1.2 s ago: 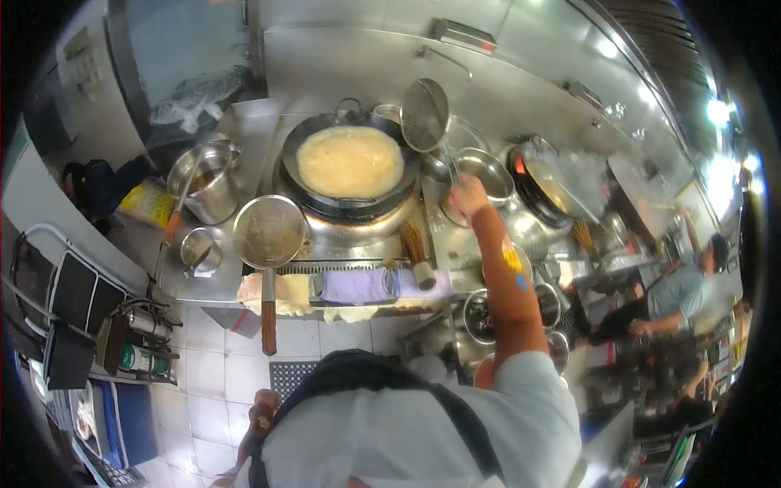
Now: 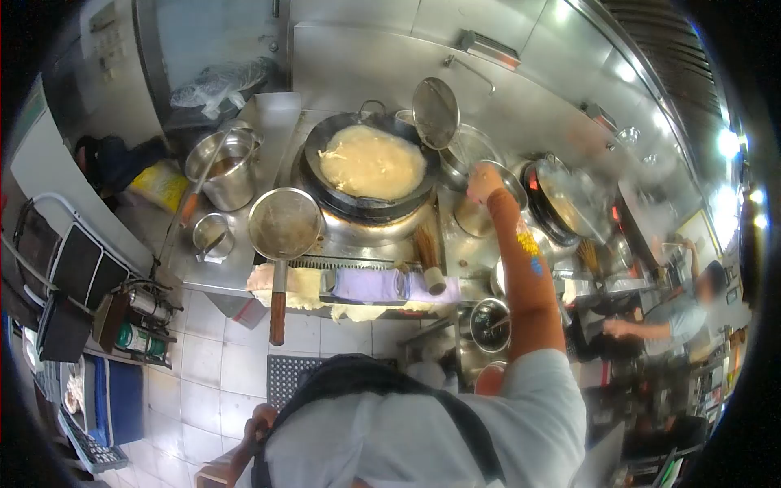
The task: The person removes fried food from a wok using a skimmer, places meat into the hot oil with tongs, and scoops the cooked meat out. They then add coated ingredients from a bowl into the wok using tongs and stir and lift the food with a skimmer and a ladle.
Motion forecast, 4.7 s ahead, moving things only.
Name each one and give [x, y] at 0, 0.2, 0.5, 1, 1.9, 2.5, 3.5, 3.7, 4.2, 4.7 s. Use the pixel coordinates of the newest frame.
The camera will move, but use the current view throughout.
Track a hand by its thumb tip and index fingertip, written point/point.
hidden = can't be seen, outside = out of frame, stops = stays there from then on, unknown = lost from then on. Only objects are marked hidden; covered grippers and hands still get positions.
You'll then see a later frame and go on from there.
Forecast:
metal-handled mesh skimmer: [436, 113] [414, 144] [377, 162] [415, 140] [414, 121] [385, 151] [421, 127] [418, 129] [397, 128] [292, 194]
wooden-handled mesh strainer: [284, 224] [284, 224] [284, 224] [284, 224] [284, 224] [284, 224] [284, 224] [284, 224] [275, 208] [273, 200]
batch of fried meat strips: [371, 162] [371, 162] [364, 163] [390, 141] [369, 157] [361, 160] [371, 157] [365, 165] stops
left hand: [278, 413]/[275, 411] [285, 422]/[281, 421] [276, 417]/[272, 418] [271, 421]/[267, 422] [273, 414]/[270, 415] [278, 421]/[274, 422] [273, 368]/[277, 369] [266, 318]/[276, 317] [279, 299]/[273, 285] [277, 274]/[272, 261]
right hand: [473, 191]/[473, 193] [454, 203]/[453, 206] [419, 206]/[416, 206] [434, 196]/[435, 194] [437, 206]/[440, 192] [423, 204]/[423, 195] [445, 208]/[449, 196] [442, 209]/[445, 198] [427, 224]/[430, 209] [356, 293]/[353, 272]

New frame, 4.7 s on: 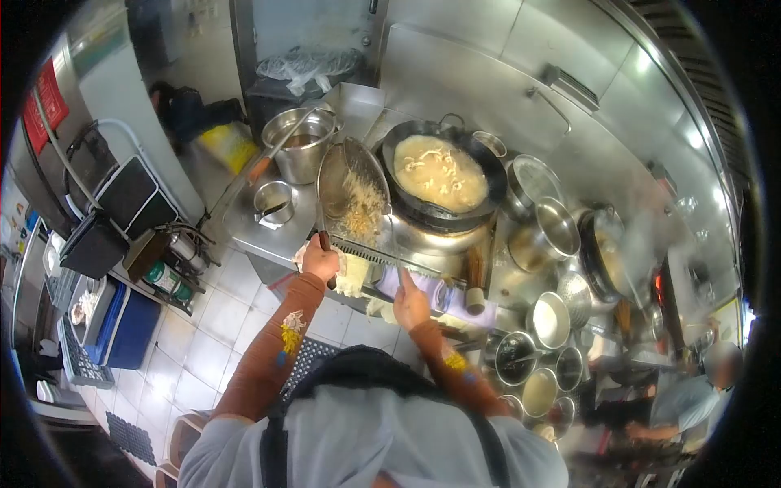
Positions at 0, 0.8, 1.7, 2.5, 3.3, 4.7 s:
metal-handled mesh skimmer: [365, 181] [437, 147] [457, 150] [417, 158] [465, 137] [462, 157]
wooden-handled mesh strainer: [343, 183] [341, 200] stops
left hand: [330, 251]/[329, 239] [324, 280]/[325, 267] [290, 371]/[288, 368] [264, 357]/[265, 349] [275, 386]/[275, 384] [279, 391]/[275, 390]
right hand: [401, 290]/[403, 269] [483, 255]/[485, 233] [501, 247]/[499, 231] [495, 235]/[493, 223] [503, 209]/[499, 200] [488, 227]/[487, 219]

